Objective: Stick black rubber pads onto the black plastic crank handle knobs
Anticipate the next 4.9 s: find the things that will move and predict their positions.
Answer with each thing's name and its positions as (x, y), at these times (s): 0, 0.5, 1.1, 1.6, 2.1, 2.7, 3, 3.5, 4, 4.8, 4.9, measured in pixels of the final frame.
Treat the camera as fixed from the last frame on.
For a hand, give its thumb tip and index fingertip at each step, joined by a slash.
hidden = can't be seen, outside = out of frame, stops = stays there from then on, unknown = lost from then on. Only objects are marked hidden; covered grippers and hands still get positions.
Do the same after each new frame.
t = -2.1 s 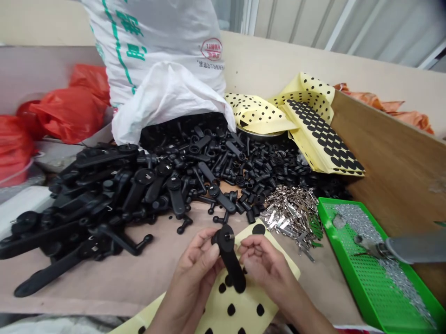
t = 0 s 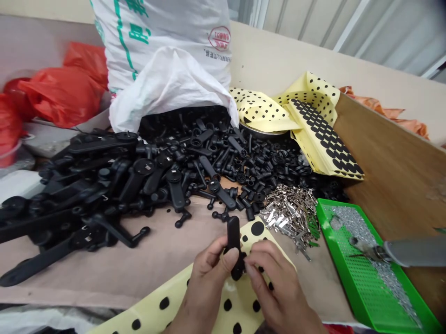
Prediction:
black plastic crank handle: (234, 247) (234, 247) (238, 252) (239, 257) (240, 257) (240, 258) (239, 255) (242, 258) (241, 255) (238, 256) (236, 257)
left hand: (241, 249)/(243, 240) (245, 248)/(242, 240) (247, 253)/(248, 245) (247, 257)/(249, 249) (248, 258)/(251, 248) (248, 257)/(251, 252) (247, 253)/(250, 242) (248, 255)/(255, 245) (246, 254)/(251, 238) (249, 264)/(249, 248) (246, 264)/(247, 252)
right hand: (255, 266)/(247, 269) (254, 263)/(242, 260) (250, 265)/(252, 276) (248, 273)/(255, 283) (248, 273)/(256, 278) (249, 278)/(255, 288) (250, 279)/(256, 290) (250, 267)/(258, 276) (249, 268)/(255, 278) (247, 271)/(255, 280) (243, 273)/(252, 282)

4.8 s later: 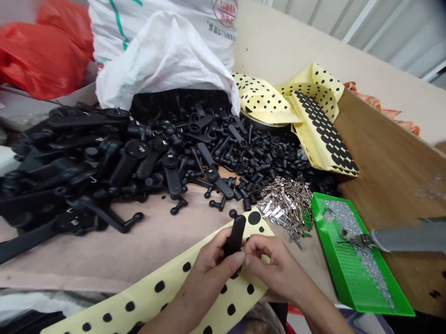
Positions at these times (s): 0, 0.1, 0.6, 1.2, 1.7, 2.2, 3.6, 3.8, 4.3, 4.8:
black plastic crank handle: (235, 244) (233, 245) (224, 246) (214, 229) (225, 234) (228, 251) (234, 249) (233, 248) (232, 247) (243, 250)
left hand: (246, 252)/(246, 236) (243, 251)/(245, 240) (234, 247)/(236, 241) (226, 231)/(213, 210) (224, 236)/(207, 200) (235, 254)/(246, 233) (244, 249)/(245, 239) (244, 247)/(245, 241) (232, 229)/(222, 219) (232, 241)/(234, 232)
right hand: (243, 258)/(251, 267) (240, 260)/(248, 268) (247, 254)/(236, 265) (218, 277)/(224, 232) (235, 264)/(230, 243) (240, 269)/(232, 252) (252, 241)/(257, 253) (249, 240)/(253, 244) (227, 266)/(230, 226) (248, 260)/(235, 236)

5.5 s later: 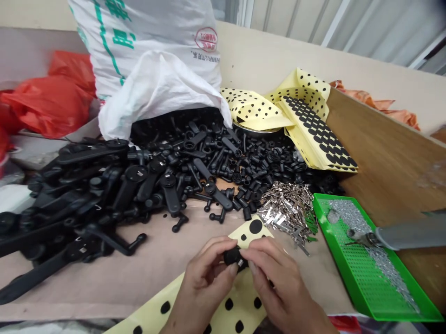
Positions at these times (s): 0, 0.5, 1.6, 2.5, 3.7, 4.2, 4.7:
black plastic crank handle: (236, 258) (236, 256) (242, 261) (248, 263) (230, 296) hidden hidden
yellow backing sheet with black dots: (224, 308) (224, 308) (224, 308) (224, 308) (224, 308) (206, 306) (214, 280)
left hand: (233, 263)/(240, 248) (235, 264)/(245, 247) (241, 268)/(258, 254) (247, 270)/(264, 263) (224, 296)/(228, 299) unknown
right hand: (256, 267)/(239, 259) (257, 272)/(245, 265) (260, 261)/(262, 276) (265, 259)/(265, 273) (233, 309)/(230, 304) (247, 275)/(241, 276) (253, 235)/(248, 234)

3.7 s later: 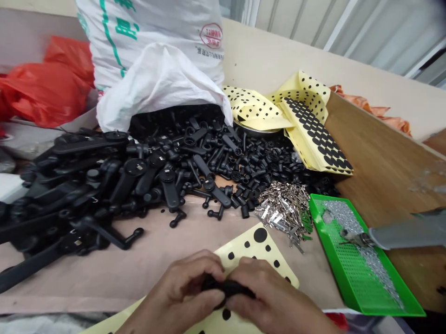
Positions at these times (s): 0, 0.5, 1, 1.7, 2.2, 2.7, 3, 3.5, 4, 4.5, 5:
black plastic crank handle: (217, 193) (217, 193) (217, 193) (217, 193) (217, 193) (217, 193) (217, 193) (217, 193) (217, 193) (207, 206) (221, 245)
round black rubber pad: (260, 235) (260, 235) (260, 235) (238, 234) (238, 235) (235, 235) (236, 237) (232, 238) (236, 247) (255, 224) (249, 232)
yellow backing sheet with black dots: (223, 317) (205, 298) (213, 275) (209, 283) (209, 284) (206, 284) (206, 285) (231, 280) (216, 270) (214, 307) (214, 307)
right hand: (230, 303)/(227, 299) (245, 270)/(238, 271) (251, 232)/(245, 231) (251, 234)/(247, 236) (252, 233)/(246, 233) (252, 234)/(247, 230) (250, 233)/(248, 238) (250, 242)/(242, 251) (254, 256)/(244, 258) (265, 229)/(263, 238) (259, 236)/(259, 243)

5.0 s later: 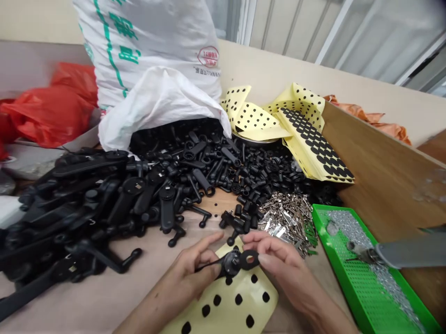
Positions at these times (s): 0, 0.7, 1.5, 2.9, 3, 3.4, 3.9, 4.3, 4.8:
black plastic crank handle: (222, 265) (230, 286) (231, 300) (229, 282) (230, 281) (237, 278) (246, 293) (244, 288) (256, 281)
round black rubber pad: (249, 260) (246, 287) (242, 300) (241, 280) (244, 279) (263, 274) (240, 261) (242, 257) (244, 247)
left hand: (223, 265)/(222, 234) (225, 305)/(246, 274) (237, 289)/(249, 301) (242, 286)/(251, 269) (241, 283)/(250, 266) (246, 281)/(250, 260) (260, 317)/(271, 323) (259, 309)/(273, 298) (270, 288)/(266, 257)
right hand: (261, 256)/(261, 264) (258, 283)/(261, 291) (250, 289)/(257, 299) (256, 300)/(248, 310) (251, 304)/(244, 313) (268, 292)/(261, 297) (257, 288)/(250, 298) (258, 280)/(254, 291) (265, 253)/(257, 259)

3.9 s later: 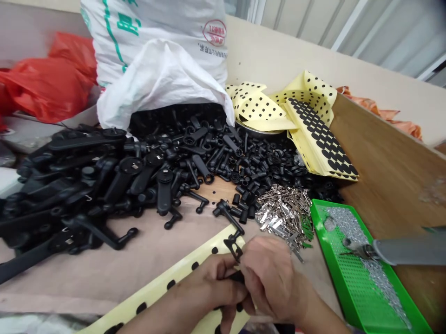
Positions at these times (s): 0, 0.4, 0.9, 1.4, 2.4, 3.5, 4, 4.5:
black plastic crank handle: (237, 277) (236, 273) (248, 268) (235, 269) (235, 268) (231, 273) stops
round black rubber pad: (233, 247) (236, 243) (239, 234) (266, 242) (251, 253) (246, 264) (246, 262) (245, 260)
left hand: (249, 300)/(260, 307) (249, 294)/(264, 285) (262, 275)/(260, 246) (245, 268)/(251, 243) (243, 245)/(251, 246) (239, 252)/(249, 259) (242, 255)/(248, 257) (244, 253)/(249, 256)
right hand: (249, 273)/(241, 282) (250, 266)/(245, 276) (259, 242)/(251, 247) (278, 235)/(280, 246) (264, 248)/(267, 257) (254, 254)/(260, 263) stops

